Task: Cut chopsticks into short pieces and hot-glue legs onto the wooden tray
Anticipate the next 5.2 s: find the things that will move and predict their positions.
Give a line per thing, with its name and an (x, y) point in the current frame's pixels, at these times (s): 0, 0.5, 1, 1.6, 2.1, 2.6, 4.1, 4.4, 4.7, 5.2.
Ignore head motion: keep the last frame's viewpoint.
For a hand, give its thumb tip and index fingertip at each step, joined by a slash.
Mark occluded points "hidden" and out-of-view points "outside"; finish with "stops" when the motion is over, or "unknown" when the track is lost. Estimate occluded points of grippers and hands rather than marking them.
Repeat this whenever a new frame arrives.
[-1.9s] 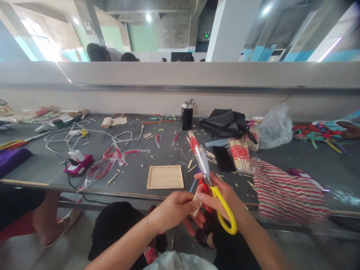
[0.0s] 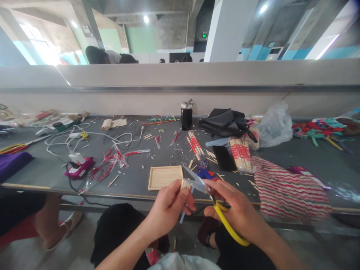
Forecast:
scissors with yellow and red handles: (215, 202) (214, 200) (208, 197) (211, 204) (202, 205) (203, 205) (203, 209) (204, 210) (203, 206) (213, 204)
bunch of short chopstick pieces: (186, 187) (183, 184) (186, 183) (182, 177) (179, 183) (178, 181) (175, 186) (175, 187) (174, 187) (176, 180)
left hand: (191, 189)/(193, 198) (185, 181)/(193, 185) (189, 180)/(195, 183) (180, 185)/(185, 180) (175, 188)/(180, 178) (180, 185)/(184, 187) (180, 187)/(179, 187) (181, 191)/(181, 189) (181, 193)/(181, 192) (179, 180)/(180, 185)
right hand: (204, 206)/(202, 183) (201, 200)/(201, 181) (197, 195)/(202, 176) (199, 204)/(203, 182) (192, 206)/(195, 182) (193, 206)/(193, 186) (196, 210)/(191, 187) (201, 204)/(191, 185) (209, 205)/(192, 186) (203, 195)/(198, 182)

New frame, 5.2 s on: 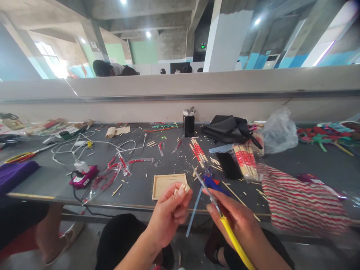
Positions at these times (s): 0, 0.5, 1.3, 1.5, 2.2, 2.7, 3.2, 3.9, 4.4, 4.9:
scissors with yellow and red handles: (222, 216) (212, 222) (213, 226) (217, 222) (217, 224) (217, 226) (214, 223) (218, 220) (216, 220) (216, 222)
bunch of short chopstick pieces: (182, 190) (179, 195) (180, 202) (182, 196) (183, 197) (183, 197) (181, 200) (179, 192) (182, 192) (182, 194)
left hand: (185, 190)/(186, 196) (186, 200)/(181, 200) (193, 210)/(187, 211) (191, 203)/(189, 204) (189, 197)/(180, 207) (191, 200)/(181, 210) (189, 202)/(182, 210) (189, 191)/(190, 193) (191, 197)/(190, 197) (194, 200)/(190, 203)
right hand: (210, 206)/(204, 192) (206, 216)/(195, 195) (219, 224)/(199, 199) (216, 216)/(200, 194) (221, 217)/(199, 195) (223, 221)/(200, 197) (221, 219)/(201, 199) (211, 212)/(204, 196) (216, 216)/(201, 192) (221, 217)/(203, 192)

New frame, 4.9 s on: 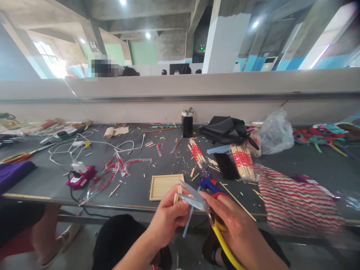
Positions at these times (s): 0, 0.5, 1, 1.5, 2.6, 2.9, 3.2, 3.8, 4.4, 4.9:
scissors with yellow and red handles: (212, 222) (220, 223) (217, 228) (216, 229) (228, 227) (223, 230) (220, 231) (220, 231) (225, 226) (221, 225)
bunch of short chopstick pieces: (178, 194) (180, 196) (179, 198) (179, 200) (188, 200) (185, 197) (184, 201) (182, 202) (179, 194) (179, 196)
left hand: (190, 200)/(186, 203) (189, 198)/(189, 201) (190, 203)/(187, 206) (192, 208)/(186, 211) (198, 205)/(196, 209) (196, 201)/(196, 204) (196, 206)/(196, 208) (195, 207)/(192, 212) (187, 195)/(194, 203) (183, 192)/(192, 203)
right hand: (218, 217)/(199, 193) (215, 212)/(204, 195) (216, 221)/(199, 198) (222, 224)/(200, 197) (229, 220)/(213, 199) (223, 222)/(207, 198) (224, 225)/(205, 198) (225, 226)/(206, 202) (219, 215)/(212, 199) (215, 216)/(206, 198)

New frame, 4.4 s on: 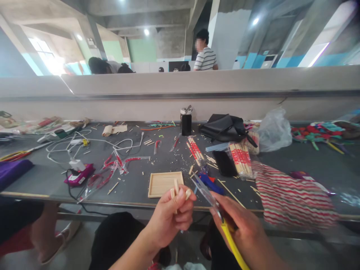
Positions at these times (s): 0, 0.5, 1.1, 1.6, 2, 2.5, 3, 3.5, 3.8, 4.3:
scissors with yellow and red handles: (222, 221) (218, 220) (217, 219) (221, 214) (213, 219) (210, 220) (211, 219) (226, 197) (203, 174) (201, 197)
bunch of short chopstick pieces: (177, 191) (177, 192) (173, 188) (172, 187) (171, 188) (172, 191) (174, 192) (166, 185) (171, 182) (179, 190)
left hand: (185, 191)/(191, 199) (181, 188)/(190, 199) (182, 190)/(184, 191) (177, 186)/(181, 194) (179, 188)/(181, 189) (183, 197)/(184, 196) (186, 198)/(184, 199) (173, 182)/(177, 185) (177, 179)/(180, 185) (183, 180)/(191, 185)
right hand: (217, 210)/(210, 195) (213, 211)/(204, 194) (216, 208)/(203, 189) (212, 207)/(206, 189) (209, 210)/(198, 191) (212, 212)/(197, 189) (219, 214)/(198, 189) (210, 191)/(209, 181) (194, 173)/(195, 164) (189, 194)/(195, 177)

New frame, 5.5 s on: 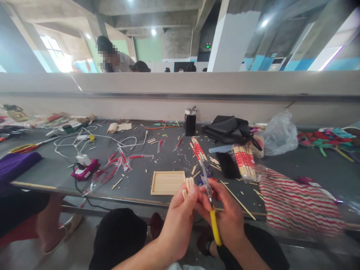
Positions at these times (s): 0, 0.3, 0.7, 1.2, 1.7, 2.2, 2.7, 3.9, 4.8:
scissors with yellow and red handles: (211, 205) (213, 206) (219, 203) (218, 203) (219, 204) (206, 205) (211, 197) (216, 199) (211, 204)
left hand: (195, 185)/(205, 204) (196, 189)/(205, 204) (194, 186)/(196, 202) (187, 180)/(193, 189) (188, 180)/(193, 190) (197, 185)/(201, 194) (200, 193)/(200, 203) (193, 181)/(197, 187) (197, 184)/(203, 195)

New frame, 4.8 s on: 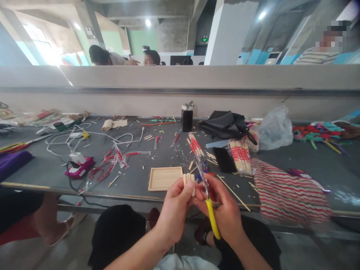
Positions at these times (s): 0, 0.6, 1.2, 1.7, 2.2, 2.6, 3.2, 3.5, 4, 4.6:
scissors with yellow and red handles: (208, 198) (218, 193) (217, 192) (230, 182) (226, 189) (220, 197) (226, 190) (221, 196) (213, 209) (214, 211)
bunch of short chopstick pieces: (189, 183) (189, 183) (193, 191) (189, 190) (188, 191) (185, 181) (189, 193) (185, 188) (173, 188) (173, 190)
left hand: (194, 179)/(200, 190) (195, 186)/(195, 192) (197, 188)/(199, 194) (193, 190)/(194, 193) (208, 191)/(210, 181) (195, 174)/(204, 177) (202, 188)/(201, 200) (194, 187)/(198, 193) (187, 188)/(191, 190) (187, 193)/(191, 193)
right hand: (196, 197)/(203, 176) (203, 190)/(206, 173) (201, 190)/(205, 173) (216, 175)/(219, 163) (215, 177)/(211, 168) (208, 189)/(201, 182) (205, 186)/(207, 170) (205, 193)/(204, 176) (203, 210)/(199, 190) (204, 212)/(198, 192)

